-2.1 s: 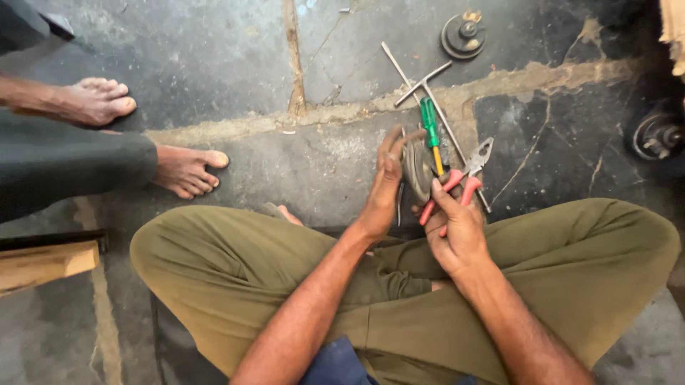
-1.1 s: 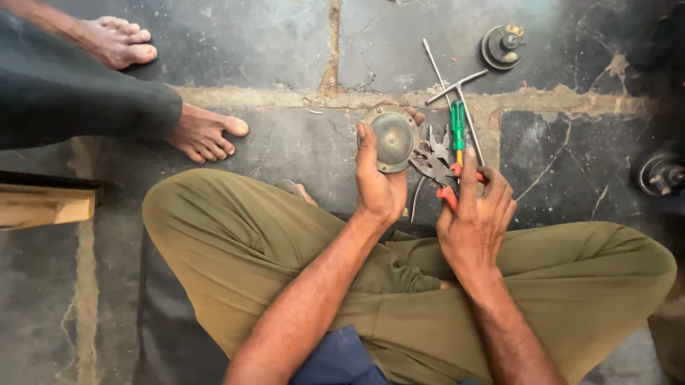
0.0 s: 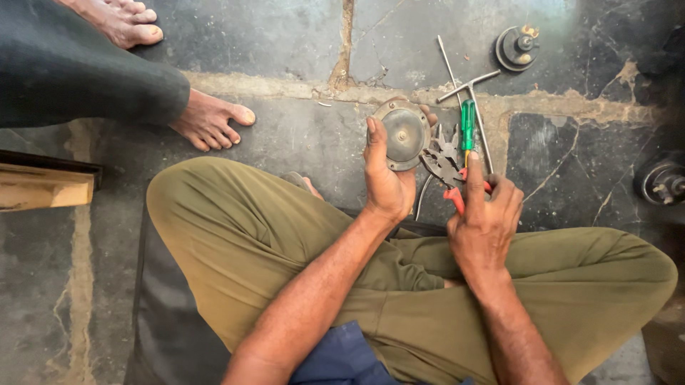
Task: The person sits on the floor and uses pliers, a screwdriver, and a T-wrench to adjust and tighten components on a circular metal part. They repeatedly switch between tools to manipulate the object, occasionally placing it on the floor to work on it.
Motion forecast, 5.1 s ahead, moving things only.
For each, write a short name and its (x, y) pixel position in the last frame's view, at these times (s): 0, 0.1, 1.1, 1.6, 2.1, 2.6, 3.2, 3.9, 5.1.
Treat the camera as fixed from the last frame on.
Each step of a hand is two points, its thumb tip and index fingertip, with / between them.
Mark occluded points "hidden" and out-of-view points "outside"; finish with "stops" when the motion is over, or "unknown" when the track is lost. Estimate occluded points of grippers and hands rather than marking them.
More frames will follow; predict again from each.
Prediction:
round metal horn with bracket: (402, 135) (403, 135) (402, 141) (413, 148) (411, 131) (414, 130) (409, 139) (421, 154) (433, 172)
pliers with two red handles: (455, 180) (456, 180) (446, 187) (472, 195) (462, 182) (460, 181) (450, 188) (516, 181) (493, 183)
left hand: (368, 121)/(407, 104) (368, 121)/(408, 104) (387, 108)/(411, 125) (399, 105)/(435, 137) (375, 111)/(424, 110) (384, 123)/(410, 94) (388, 112)/(402, 130) (386, 96)/(441, 145) (419, 116)/(426, 124)
right hand: (464, 200)/(475, 156) (461, 197)/(473, 160) (450, 197)/(457, 178) (478, 198)/(482, 185) (468, 207)/(480, 161) (457, 199)/(484, 156) (455, 199)/(464, 180) (504, 178)/(522, 170) (502, 190)/(509, 151)

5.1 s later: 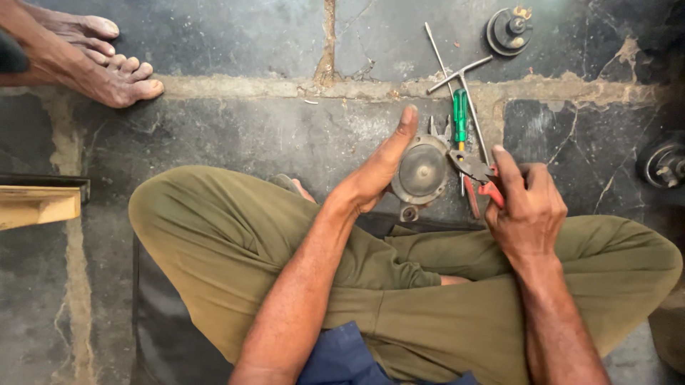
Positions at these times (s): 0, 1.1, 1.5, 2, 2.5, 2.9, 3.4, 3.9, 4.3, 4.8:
pliers with two red handles: (484, 179) (505, 180) (501, 179) (491, 175) stops
left hand: (403, 115)/(413, 118) (427, 170)/(440, 146) (428, 170)/(441, 147) (430, 165)/(440, 146) (429, 164)/(437, 148) (430, 165)/(438, 148) (431, 163)/(440, 149) (433, 165)/(441, 149) (432, 165)/(441, 150) (431, 167)/(440, 155)
right hand: (494, 185)/(499, 146) (495, 185)/(526, 147) (503, 183)/(526, 151) (497, 190)/(515, 145) (491, 181)/(510, 137) (472, 182)/(509, 141) (487, 177)/(506, 138) (502, 186)/(517, 142) (500, 185)/(513, 142) (501, 185)/(507, 145)

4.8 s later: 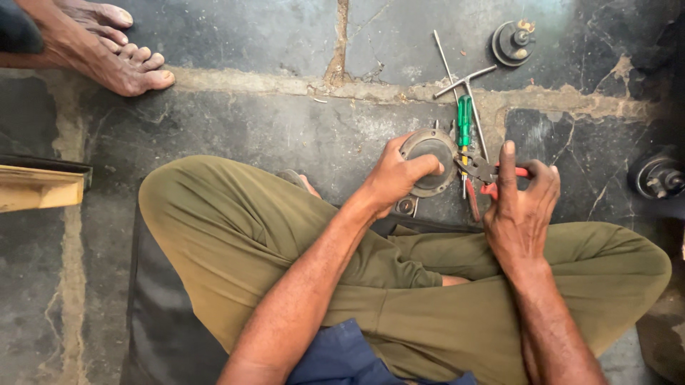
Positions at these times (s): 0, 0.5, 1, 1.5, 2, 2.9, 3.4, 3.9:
round metal horn with bracket: (429, 164) (425, 167) (405, 152) (396, 119) (390, 129) (415, 118) (412, 103) (412, 103)
pliers with two red handles: (491, 174) (487, 184) (514, 177) (520, 157) (526, 148) (562, 146) stops
left hand: (436, 165)/(445, 154) (430, 141)/(434, 159) (381, 103)/(396, 119) (402, 120)/(402, 108) (398, 102)/(394, 120) (408, 143)/(425, 89) (389, 177)/(365, 167) (350, 211)/(330, 194)
right hand: (501, 187)/(510, 147) (480, 185)/(500, 170) (513, 176)/(526, 169) (502, 168)/(532, 163) (503, 155)/(532, 147) (498, 145)/(526, 134) (489, 125)/(519, 113) (492, 130)/(510, 121)

